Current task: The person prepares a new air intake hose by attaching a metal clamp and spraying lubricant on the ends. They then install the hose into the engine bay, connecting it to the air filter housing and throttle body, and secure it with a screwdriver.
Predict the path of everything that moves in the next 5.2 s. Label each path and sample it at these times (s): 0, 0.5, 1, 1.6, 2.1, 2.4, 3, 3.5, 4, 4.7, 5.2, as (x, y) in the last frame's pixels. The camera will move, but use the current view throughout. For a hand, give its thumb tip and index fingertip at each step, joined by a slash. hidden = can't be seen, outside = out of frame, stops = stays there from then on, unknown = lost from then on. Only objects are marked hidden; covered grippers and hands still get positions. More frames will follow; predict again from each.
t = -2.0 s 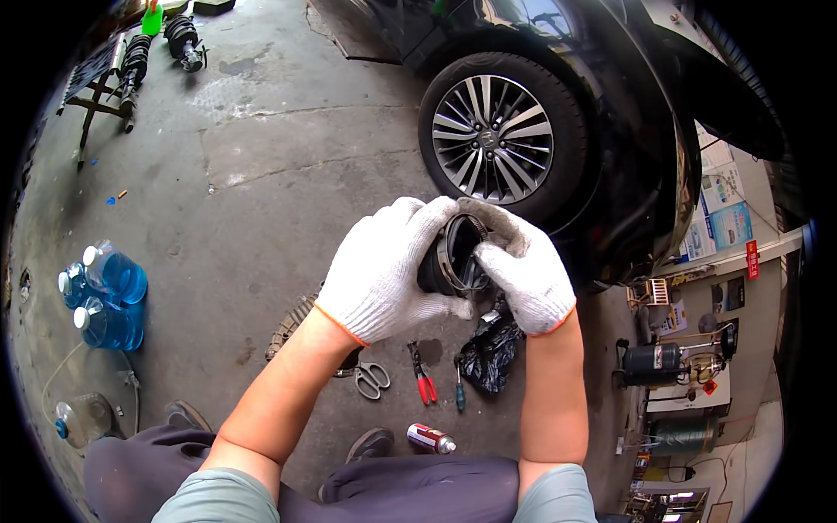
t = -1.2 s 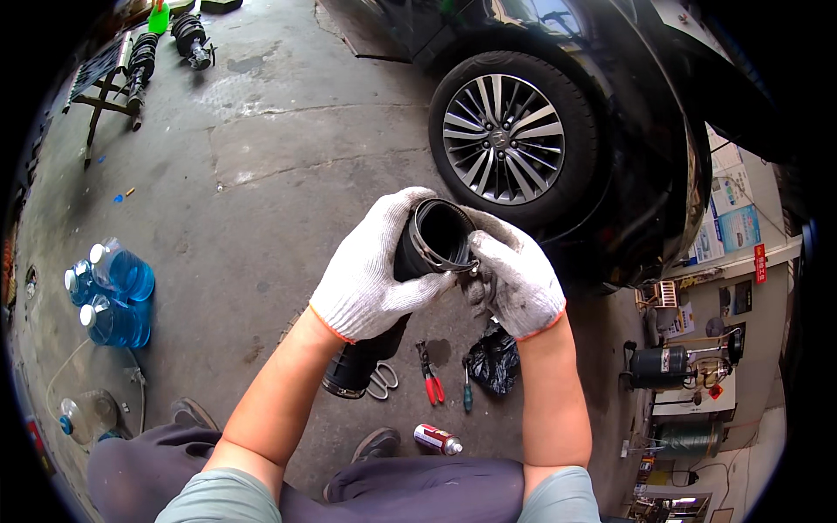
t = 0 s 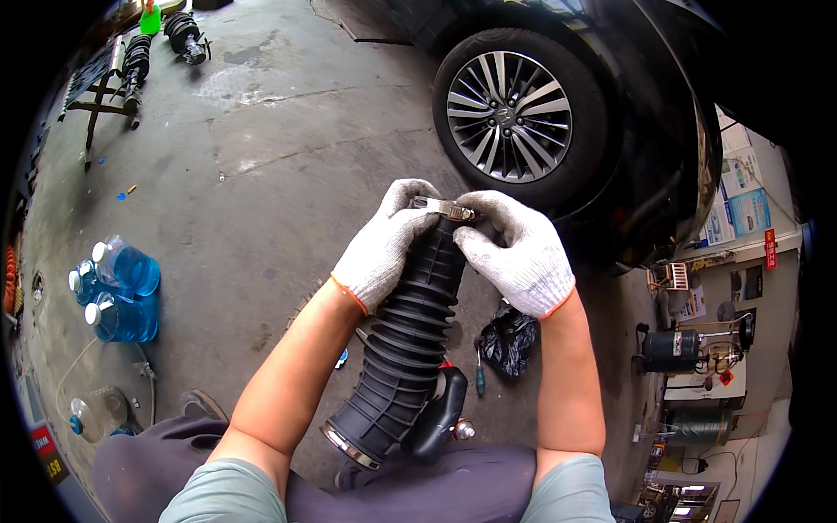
black ribbed air intake hose: (408, 337) (422, 352) (424, 349) (426, 352) (419, 352) (383, 331) (394, 345) (402, 344) (412, 354) (413, 358) (392, 340)
metal hose clamp: (443, 209) (445, 214) (433, 209) (445, 208) (434, 212) (420, 184) (443, 203) (442, 202) (463, 210) (435, 208) (453, 204)
left hand: (430, 214)/(434, 198) (423, 216)/(440, 209) (397, 225)/(440, 212) (450, 228)/(439, 200) (443, 227)/(431, 200) (379, 194)/(418, 187) (367, 219)/(449, 237) (383, 214)/(436, 202) (451, 227)/(445, 188) (442, 229)/(421, 178) (467, 245)/(432, 166)
right hand: (459, 237)/(458, 209) (457, 230)/(459, 213) (454, 223)/(452, 206) (467, 227)/(463, 206) (455, 228)/(453, 205) (446, 239)/(445, 174) (465, 237)/(466, 198) (474, 233)/(478, 200) (470, 244)/(466, 201) (464, 232)/(453, 192) (473, 241)/(476, 213)

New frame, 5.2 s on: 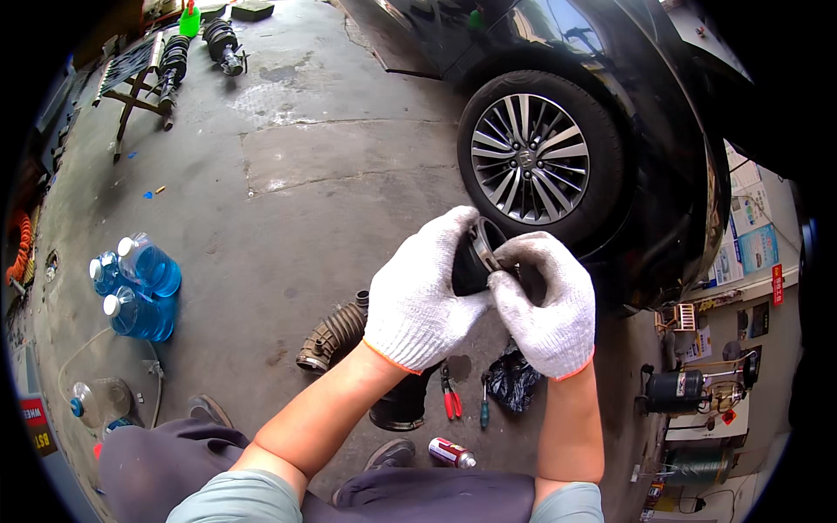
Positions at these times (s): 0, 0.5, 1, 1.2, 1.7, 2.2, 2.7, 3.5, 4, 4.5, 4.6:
black ribbed air intake hose: (418, 366) (428, 341) (427, 346) (422, 352) (424, 345) (439, 348) (436, 347) (460, 289) (477, 303) (458, 319) (457, 317)
metal hose clamp: (484, 248) (481, 238) (476, 244) (466, 245) (439, 230) (456, 230) (447, 238) (463, 277) (482, 271) (460, 291) (461, 288)
left hand: (492, 286)/(468, 212) (474, 275)/(462, 217) (471, 276)/(451, 230) (464, 273)/(444, 236) (444, 247)/(446, 237) (445, 239)/(455, 233) (432, 245)/(447, 226) (482, 350)/(452, 217) (459, 292)/(483, 236) (422, 311)/(466, 246) (402, 303)/(472, 257)
right hand: (498, 283)/(503, 258) (490, 273)/(501, 251) (498, 272)/(503, 262) (489, 275)/(492, 261) (465, 269)/(458, 235) (463, 270)/(492, 230) (442, 278)/(482, 235) (532, 247)/(464, 226) (538, 271)/(490, 244) (498, 287)/(479, 262) (497, 287)/(479, 263)

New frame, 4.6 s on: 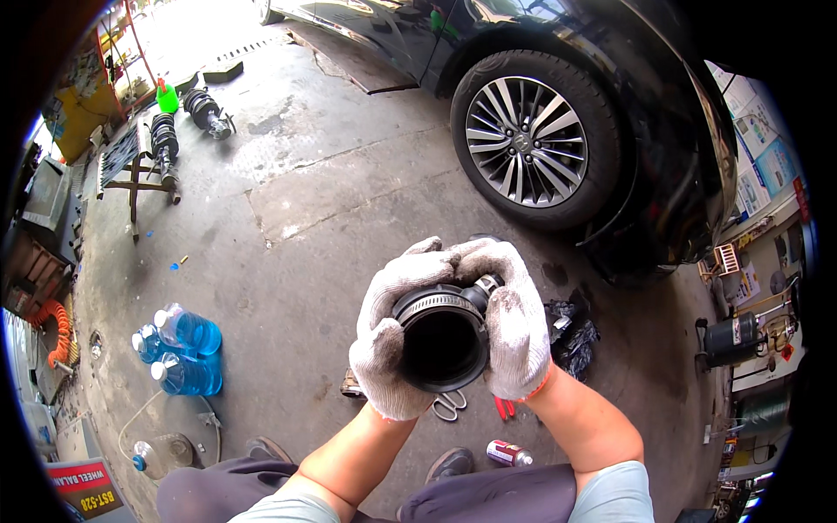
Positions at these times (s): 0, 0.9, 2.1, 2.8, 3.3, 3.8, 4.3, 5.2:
black ribbed air intake hose: (441, 333) (413, 315) (440, 316) (430, 293) (443, 312) (454, 307) (442, 353) (448, 308)
metal hose clamp: (439, 305) (462, 365) (452, 292) (469, 303) (507, 354) (475, 305) (463, 253) (491, 265)
left hand: (372, 334)/(445, 271) (444, 369)/(446, 300) (384, 241)/(430, 246) (454, 298)/(418, 263) (459, 338)/(443, 323) (492, 326)/(446, 259) (488, 305)/(449, 240) (474, 304)/(442, 247)
right hand: (481, 294)/(459, 274) (474, 345)/(452, 286) (433, 348)/(452, 250) (510, 324)/(512, 247) (511, 324)/(518, 302) (506, 273)/(521, 274) (503, 270)/(495, 241) (506, 303)/(507, 290)

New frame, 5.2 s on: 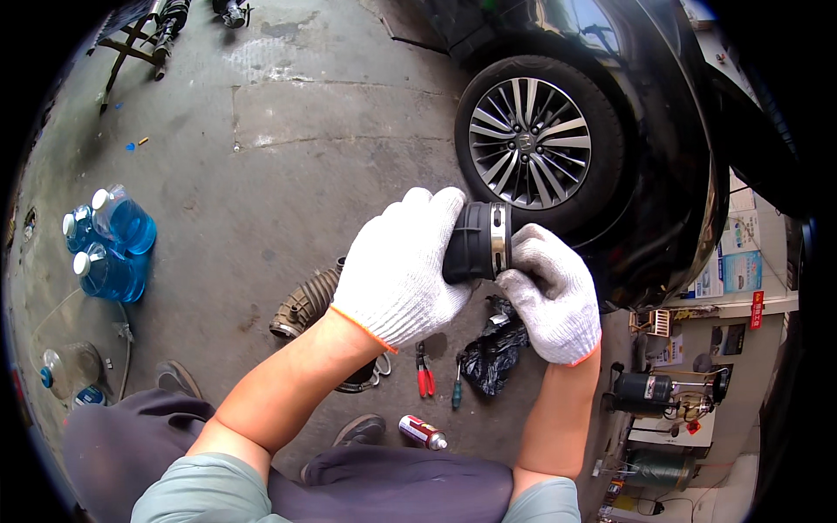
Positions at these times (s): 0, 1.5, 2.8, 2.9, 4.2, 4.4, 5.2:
black ribbed air intake hose: (438, 268) (424, 326) (350, 197) (348, 196) (356, 169) (386, 176) (405, 212)
metal hose clamp: (498, 239) (473, 223) (251, 165) (248, 164) (245, 105) (312, 90) (332, 149)
left hand: (464, 273)/(455, 203) (480, 270)/(481, 227) (282, 159)/(310, 155) (279, 159)/(306, 155) (352, 174)/(346, 154) (397, 193)/(380, 161) (379, 176)/(425, 199)
right hand: (501, 282)/(507, 270) (491, 258)/(503, 208) (452, 272)/(449, 222) (444, 275)/(447, 222) (500, 227)/(488, 187) (442, 245)/(477, 192) (540, 203)/(487, 206)

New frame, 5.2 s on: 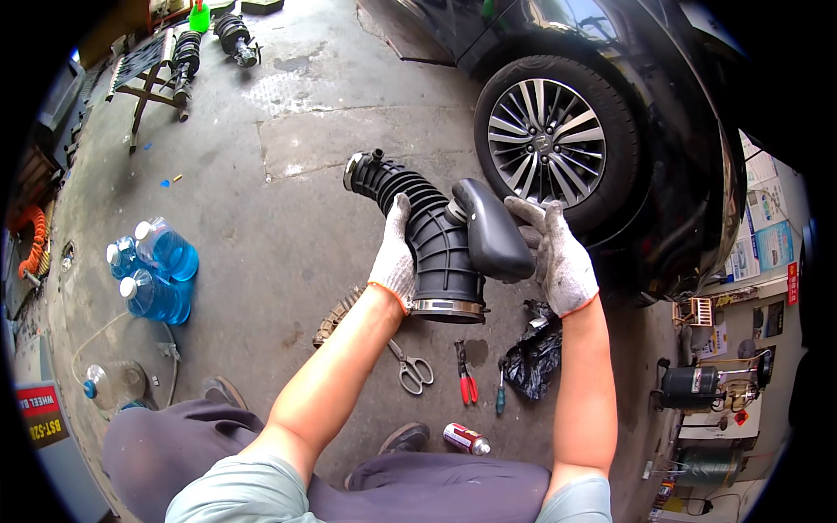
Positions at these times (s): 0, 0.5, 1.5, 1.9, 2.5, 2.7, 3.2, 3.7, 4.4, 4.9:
black ribbed air intake hose: (429, 222) (419, 216) (469, 316) (429, 352) (399, 336) (410, 338) (424, 340) (433, 351) (441, 366) (441, 365)
metal hose clamp: (354, 171) (347, 160) (448, 256) (435, 296) (426, 271) (440, 272) (466, 286) (465, 293) (477, 303) (478, 302)
dirty brown air intake hose: (339, 315) (339, 315) (388, 292) (336, 243) (333, 252) stops
red and white spray can: (466, 438) (466, 438) (466, 438) (466, 438) (466, 438) (466, 438) (525, 392) (515, 356) (511, 357) (503, 350)
left hand: (400, 192)/(447, 209) (423, 216)/(419, 207) (380, 322)/(366, 267) (326, 262)/(311, 214) (400, 293)/(423, 317) (416, 295)/(439, 323) (421, 301)/(449, 327) (431, 318)/(464, 339) (443, 327)/(463, 354) (445, 323)/(464, 354)
right hand: (552, 198)/(505, 208) (475, 260)/(500, 208) (488, 352)/(504, 329) (438, 393)/(450, 380) (520, 420)/(521, 408) (473, 468)/(485, 456) (531, 394)/(525, 364) (515, 352)/(525, 321) (486, 360)/(517, 326) (483, 353)/(502, 329)

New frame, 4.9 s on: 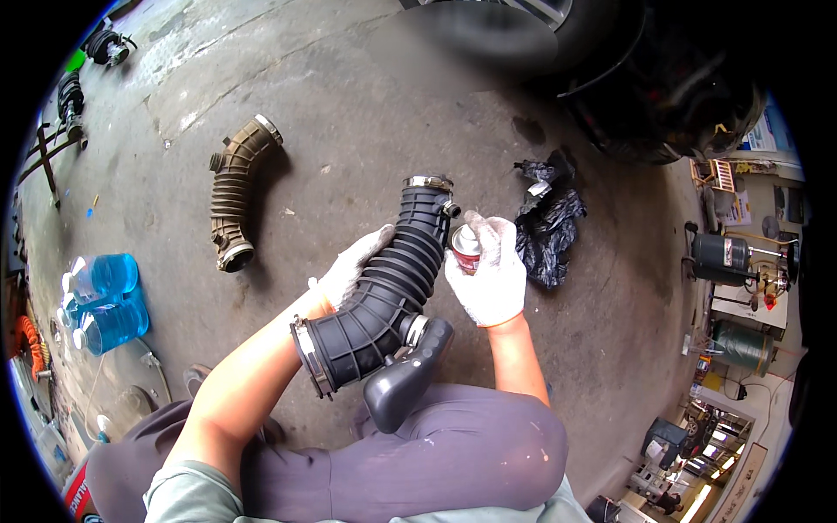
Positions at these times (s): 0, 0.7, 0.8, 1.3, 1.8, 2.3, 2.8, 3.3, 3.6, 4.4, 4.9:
black ribbed air intake hose: (396, 285) (401, 284) (400, 285) (399, 285) (399, 288) (399, 282) (402, 209) (431, 195) (396, 150) (399, 163) (314, 192)
metal hose clamp: (428, 184) (431, 186) (429, 186) (429, 187) (434, 190) (434, 183) (448, 193) (486, 217) (451, 144) (324, 126) (265, 55)
red and white spray can: (467, 254) (468, 253) (467, 253) (466, 256) (471, 260) (480, 263) (464, 297) (443, 310) stops
left hand: (388, 226)/(425, 262) (391, 228)/(422, 265) (391, 229)/(422, 264) (390, 230)/(422, 264) (392, 230)/(426, 268) (391, 227)/(422, 263) (416, 256)/(405, 158) (430, 265)/(412, 127) (406, 226)/(384, 75) (361, 128)/(382, 128) (241, 124)/(298, 127)
right hand: (456, 253)/(469, 216) (458, 253)/(475, 216) (457, 252)/(474, 217) (455, 257)/(470, 220) (458, 260)/(477, 227) (462, 265)/(495, 229) (460, 317)/(493, 278) (447, 331)/(455, 294) (516, 307)/(529, 275) (532, 212)/(495, 190) (347, 425)/(363, 379)

